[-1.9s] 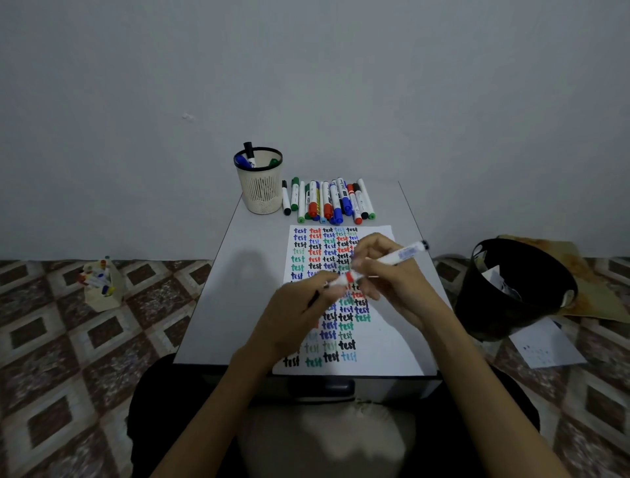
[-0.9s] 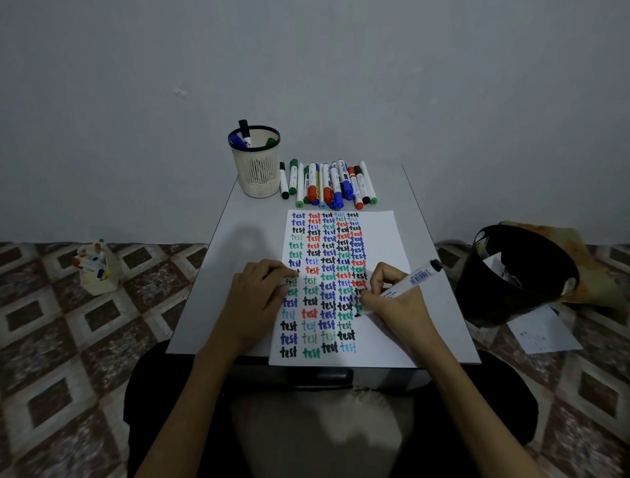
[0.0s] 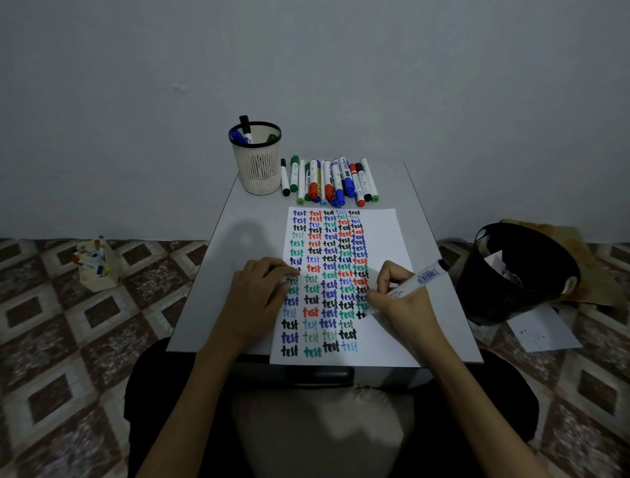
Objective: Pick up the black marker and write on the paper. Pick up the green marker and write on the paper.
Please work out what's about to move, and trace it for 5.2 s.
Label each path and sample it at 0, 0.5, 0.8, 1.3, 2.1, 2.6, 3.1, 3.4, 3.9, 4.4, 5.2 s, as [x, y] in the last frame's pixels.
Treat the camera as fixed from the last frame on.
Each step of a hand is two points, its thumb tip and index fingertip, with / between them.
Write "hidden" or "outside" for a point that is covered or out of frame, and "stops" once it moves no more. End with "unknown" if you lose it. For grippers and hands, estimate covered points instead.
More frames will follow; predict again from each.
black marker with red band: [411, 286] [413, 284] [416, 284] [417, 281] [379, 278] [343, 282] [324, 288] [309, 269] [312, 118] [263, 96] [270, 131]
left hand: [288, 280]/[295, 272] [288, 281]/[296, 274] [288, 280]/[295, 273] [289, 281]/[295, 272] [304, 284]/[304, 268] [304, 286]/[304, 268] [295, 291]/[294, 275] [287, 267]/[285, 255] [276, 265]/[269, 241] stops
right hand: [366, 293]/[385, 297] [370, 293]/[392, 299] [375, 292]/[393, 297] [376, 292]/[394, 293] [363, 277]/[370, 273] [358, 284]/[354, 275] [337, 286]/[331, 286] [314, 282]/[313, 267] [316, 141]/[317, 114] [262, 118]/[266, 60] [379, 188]/[373, 184]

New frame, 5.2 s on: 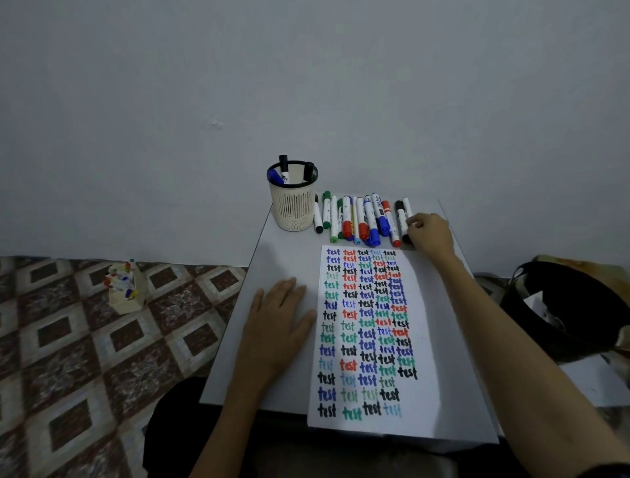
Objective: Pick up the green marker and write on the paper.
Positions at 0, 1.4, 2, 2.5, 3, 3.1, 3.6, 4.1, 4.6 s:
white marker with green ends: [409, 213] [394, 305] [450, 330] [468, 349] [465, 353] [468, 353] [473, 353] [472, 352] [480, 354]
left hand: [313, 309]/[303, 280] [366, 324]/[371, 320] [338, 335]/[342, 318] [336, 338]/[338, 322] stops
right hand: [415, 228]/[408, 223] [360, 312]/[364, 315] [411, 318]/[410, 318] [405, 346]/[431, 359] [407, 354]/[431, 364] [411, 357]/[434, 363] [413, 359]/[436, 365] [417, 362]/[438, 368] [421, 360]/[442, 369]

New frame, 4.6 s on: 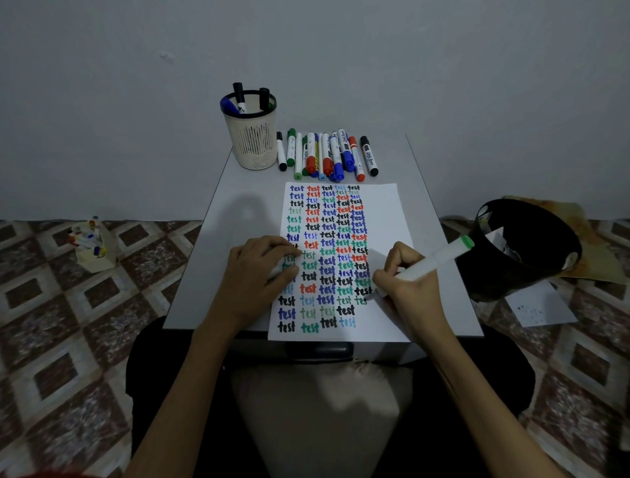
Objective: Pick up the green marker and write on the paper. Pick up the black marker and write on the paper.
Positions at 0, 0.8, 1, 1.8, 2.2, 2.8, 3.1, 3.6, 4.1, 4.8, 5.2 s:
white marker with green ends: [426, 265] [446, 264] [441, 270] [381, 262] [367, 262] [350, 260] [331, 263] [317, 161] [270, 45] [269, 94] [269, 94]
black marker with white barrel: [368, 156] [368, 156] [368, 156] [368, 156] [368, 156] [368, 156] [368, 156] [368, 156] [368, 156] [367, 152] [387, 143]
left hand: [296, 263]/[298, 250] [297, 266]/[297, 245] [284, 279]/[276, 244] [307, 265]/[312, 247] [320, 269]/[321, 249] [311, 259]/[311, 242] [293, 251]/[298, 239] [277, 239]/[265, 213] stops
right hand: [375, 277]/[393, 283] [387, 252]/[411, 268] [387, 248]/[410, 257] [372, 260]/[378, 257] [368, 260]/[376, 255] [353, 265]/[364, 262] [335, 252]/[330, 258] [316, 160]/[325, 113] [275, 52]/[286, 1] [369, 159]/[369, 152] [396, 137]/[398, 128]

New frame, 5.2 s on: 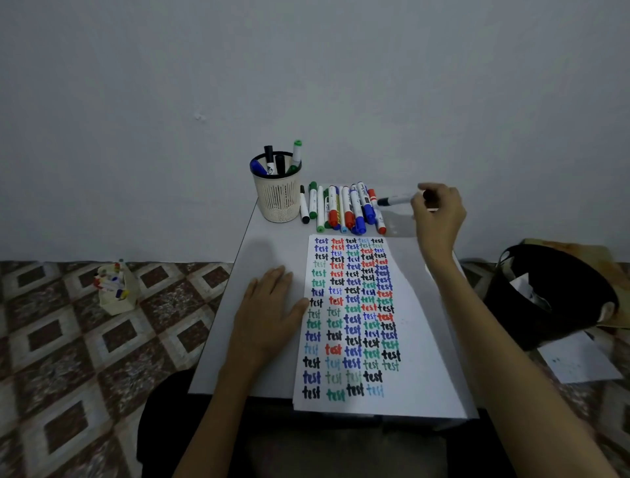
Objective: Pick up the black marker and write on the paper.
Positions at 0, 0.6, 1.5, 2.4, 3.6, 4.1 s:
black marker with white barrel: [408, 198] [369, 279] [414, 285] [438, 338] [437, 343] [441, 344]
left hand: [305, 299]/[289, 267] [358, 291]/[359, 299] [341, 310]/[344, 294] [318, 329]/[319, 315] stops
right hand: [418, 195]/[419, 187] [367, 267]/[361, 272] [386, 279]/[400, 286] [389, 341]/[413, 348] [391, 353]/[412, 356] [398, 348]/[416, 355]

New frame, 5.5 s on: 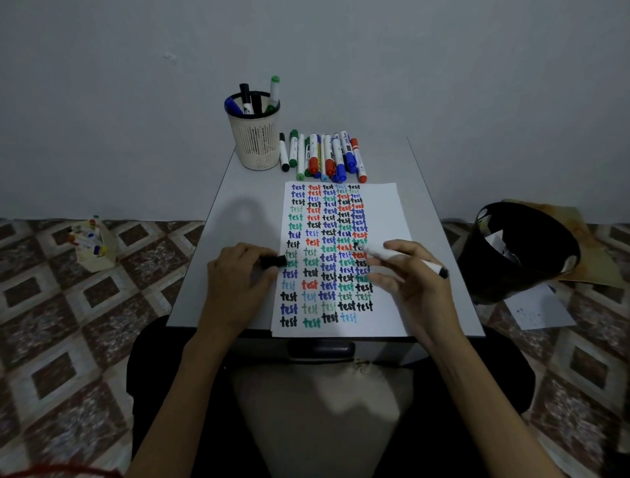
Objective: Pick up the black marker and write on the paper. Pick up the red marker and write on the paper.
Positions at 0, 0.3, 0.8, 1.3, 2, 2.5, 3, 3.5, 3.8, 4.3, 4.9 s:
black marker with white barrel: [404, 259] [373, 259] [348, 265] [332, 252] [295, 68] [268, 96] [273, 98] stops
red whiteboard marker: [358, 161] [358, 161] [358, 161] [358, 161] [358, 161] [358, 161] [359, 162] [414, 137] [345, 212] [364, 213] [399, 208]
left hand: [280, 266]/[274, 253] [299, 256]/[306, 242] [308, 253]/[318, 248] [294, 243]/[302, 235] [271, 239]/[258, 214] [271, 236]/[258, 212] [271, 236]/[257, 213] [268, 235]/[258, 213] [331, 231]/[325, 218] [345, 241]/[346, 264] [348, 269]/[344, 266]
right hand: [386, 257]/[383, 251] [367, 259]/[375, 257] [353, 268]/[348, 262] [327, 257]/[328, 255] [297, 78]/[317, 17] [274, 91]/[270, 81] [357, 173]/[368, 163] [438, 121]/[439, 128] [383, 174]/[378, 181] [347, 215]/[340, 224] [377, 206]/[379, 216]

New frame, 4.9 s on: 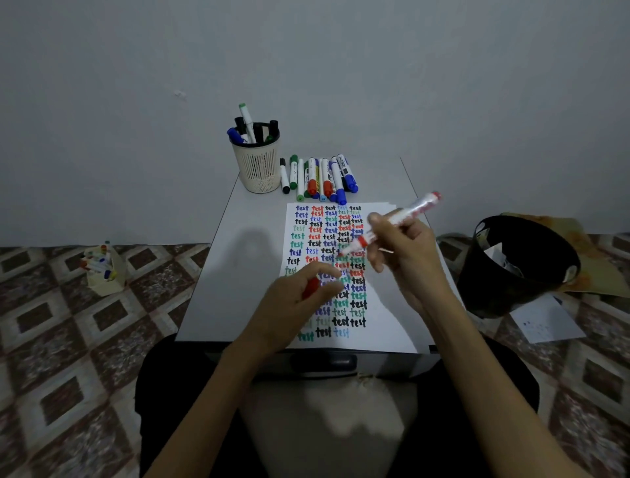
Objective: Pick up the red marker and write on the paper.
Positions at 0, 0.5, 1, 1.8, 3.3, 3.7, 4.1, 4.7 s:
red whiteboard marker: [390, 224] [408, 280] [407, 285] [404, 288] [413, 290] [431, 282] [381, 285] [351, 280]
left hand: [344, 281]/[341, 279] [349, 331]/[333, 292] [315, 309]/[308, 279] [316, 308]/[307, 279] [315, 308]/[307, 279] [307, 300]/[302, 272] [300, 283]/[300, 271] [309, 280]/[314, 264]
right hand: [368, 222]/[370, 231] [358, 279]/[374, 280] [360, 292]/[381, 297] [357, 300]/[377, 303] [370, 295]/[384, 302] [387, 264]/[411, 279] [367, 280]/[372, 278] [356, 282]/[359, 272]

